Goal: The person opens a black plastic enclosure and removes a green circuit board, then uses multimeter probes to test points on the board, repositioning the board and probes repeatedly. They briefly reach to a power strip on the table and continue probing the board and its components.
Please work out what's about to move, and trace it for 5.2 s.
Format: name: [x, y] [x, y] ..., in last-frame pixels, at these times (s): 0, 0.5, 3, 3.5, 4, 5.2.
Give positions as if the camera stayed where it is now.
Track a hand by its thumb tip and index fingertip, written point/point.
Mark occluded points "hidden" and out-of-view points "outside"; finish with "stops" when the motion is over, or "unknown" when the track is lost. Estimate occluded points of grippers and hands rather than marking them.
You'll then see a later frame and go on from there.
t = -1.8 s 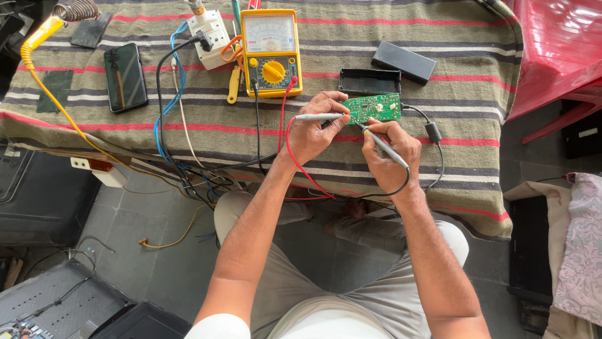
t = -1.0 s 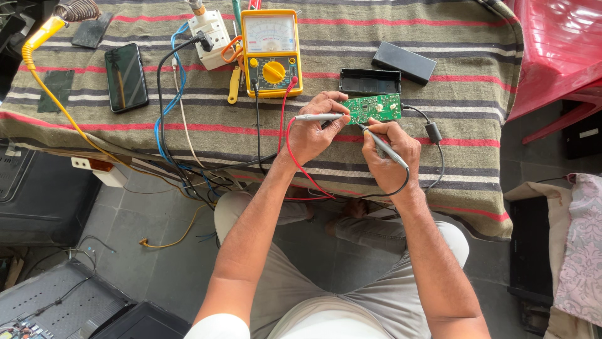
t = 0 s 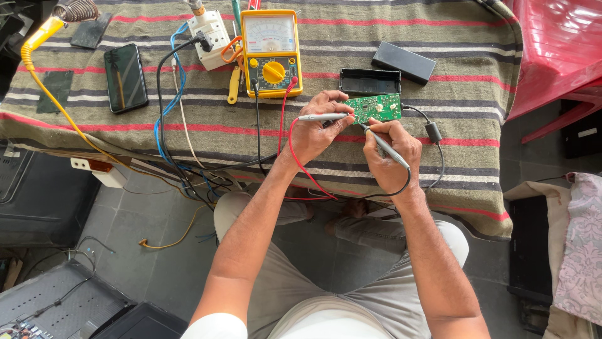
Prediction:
grey multimeter probe with red lead: [324, 117] [325, 117] [303, 104] [304, 103] [305, 105] [309, 107]
grey multimeter probe with black lead: [387, 148] [386, 148] hidden [406, 135] [402, 132] [378, 129]
left hand: [354, 121]/[352, 112] [354, 123]/[353, 112] [331, 96]/[331, 89] [334, 98]/[335, 94] [337, 102]/[338, 101] [339, 105]/[340, 101]

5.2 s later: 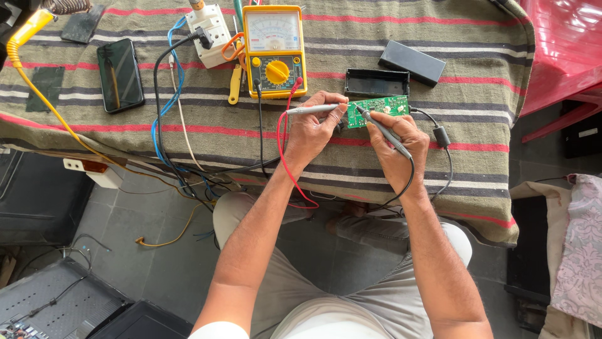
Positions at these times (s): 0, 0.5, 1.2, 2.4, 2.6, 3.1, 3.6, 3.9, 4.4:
grey multimeter probe with black lead: [387, 134] [386, 134] [385, 134] [397, 137] [397, 137] [395, 136] [395, 135] [394, 135] [398, 138]
right hand: [368, 127]/[372, 112] [367, 127]/[371, 113] [367, 128]/[371, 113] [383, 123]/[384, 117] [382, 123]/[383, 117] [380, 123]/[383, 115] [379, 124]/[382, 116] [379, 124]/[382, 116] [385, 124]/[385, 119]

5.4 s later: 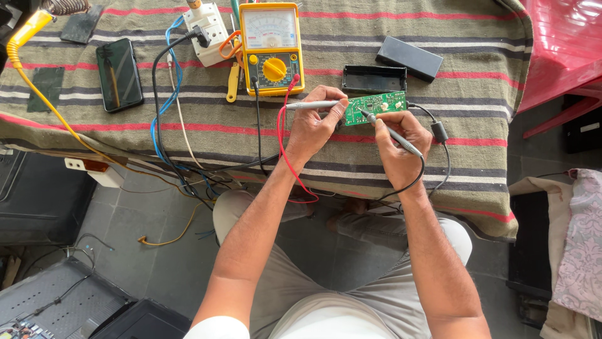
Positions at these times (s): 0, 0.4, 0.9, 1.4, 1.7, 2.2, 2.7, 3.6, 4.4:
green circuit board: [374, 107] [374, 107] [374, 107] [374, 107] [374, 107] [374, 107] [374, 107] [374, 107] [376, 121]
grey multimeter probe with red lead: [313, 105] [313, 104] [313, 103] [313, 104] [314, 103] [317, 103] [319, 103] [320, 104] [321, 124]
grey multimeter probe with black lead: [395, 136] [393, 138] [394, 139] [397, 142] [397, 143] [397, 143] [397, 142] [398, 143] [418, 125]
left hand: [346, 103]/[345, 102] [347, 103]/[347, 101] [347, 102]/[346, 100] [347, 102]/[347, 100] [347, 103]/[347, 100] [350, 104]/[349, 100] [352, 105]/[350, 98] [352, 105]/[351, 99] [356, 120]/[355, 111]
right hand: [378, 121]/[379, 119] [375, 125]/[374, 121] [377, 126]/[375, 124] [379, 129]/[377, 128] [379, 128]/[377, 128] [380, 128]/[377, 128] [379, 128]/[377, 127] [379, 129]/[378, 128] [407, 108]/[409, 102]

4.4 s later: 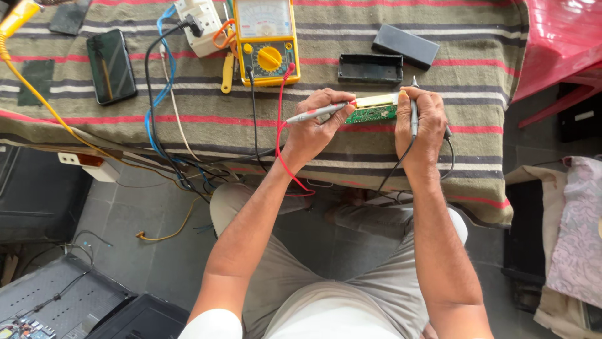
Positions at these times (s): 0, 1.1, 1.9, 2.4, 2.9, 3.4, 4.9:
green circuit board: [373, 109] [374, 115] [376, 114] [374, 129] [369, 134] [371, 134] [366, 131]
grey multimeter probe with red lead: [317, 113] [309, 126] [310, 126] [310, 129] [306, 128] [301, 129] [306, 105]
grey multimeter probe with black lead: [414, 113] [416, 120] [418, 120] [415, 145] [393, 129] [395, 132] [481, 48]
black plastic enclosure lid: [405, 46] [405, 46] [405, 46] [405, 46] [405, 46] [405, 46] [423, 44]
left hand: [352, 108]/[351, 99] [344, 120]/[344, 112] [344, 120]/[344, 109] [339, 114]/[336, 105] [336, 113]/[333, 103] [332, 112]/[330, 103] [326, 90]/[325, 79]
right hand: [403, 95]/[405, 90] [400, 109]/[407, 105] [410, 112]/[409, 99] [403, 144]/[407, 126] [381, 148]/[379, 114] [383, 149]/[383, 116] [466, 21]/[448, 37]

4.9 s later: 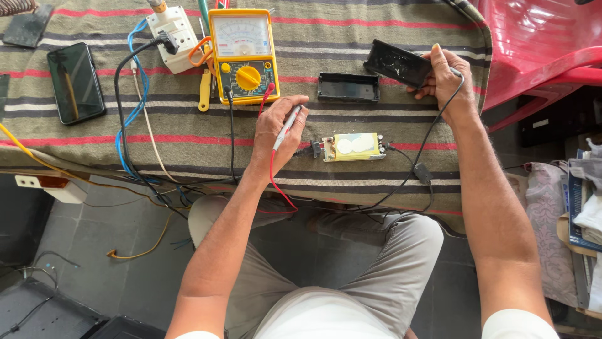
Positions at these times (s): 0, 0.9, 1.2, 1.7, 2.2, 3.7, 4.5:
grey multimeter probe with red lead: [287, 127] [323, 132] [314, 133] [289, 32] [291, 64] stops
grey multimeter probe with black lead: [451, 71] [386, 108] [332, 125] [290, 36] [264, 73] stops
yellow power cord with plug: [52, 167] [52, 167] [52, 167] [52, 167] [102, 207] [25, 326] [20, 319]
left hand: [306, 111]/[305, 99] [320, 119]/[310, 123] [316, 135]/[304, 118] [96, 215]/[95, 209] [111, 188]/[109, 191] [32, 324]/[81, 305] outside
right hand: [437, 45]/[421, 59] [378, 121]/[369, 102] [322, 137]/[313, 123] [301, 50]/[281, 29] [210, 190]/[183, 180] [38, 295]/[46, 293] [112, 269]/[121, 256]

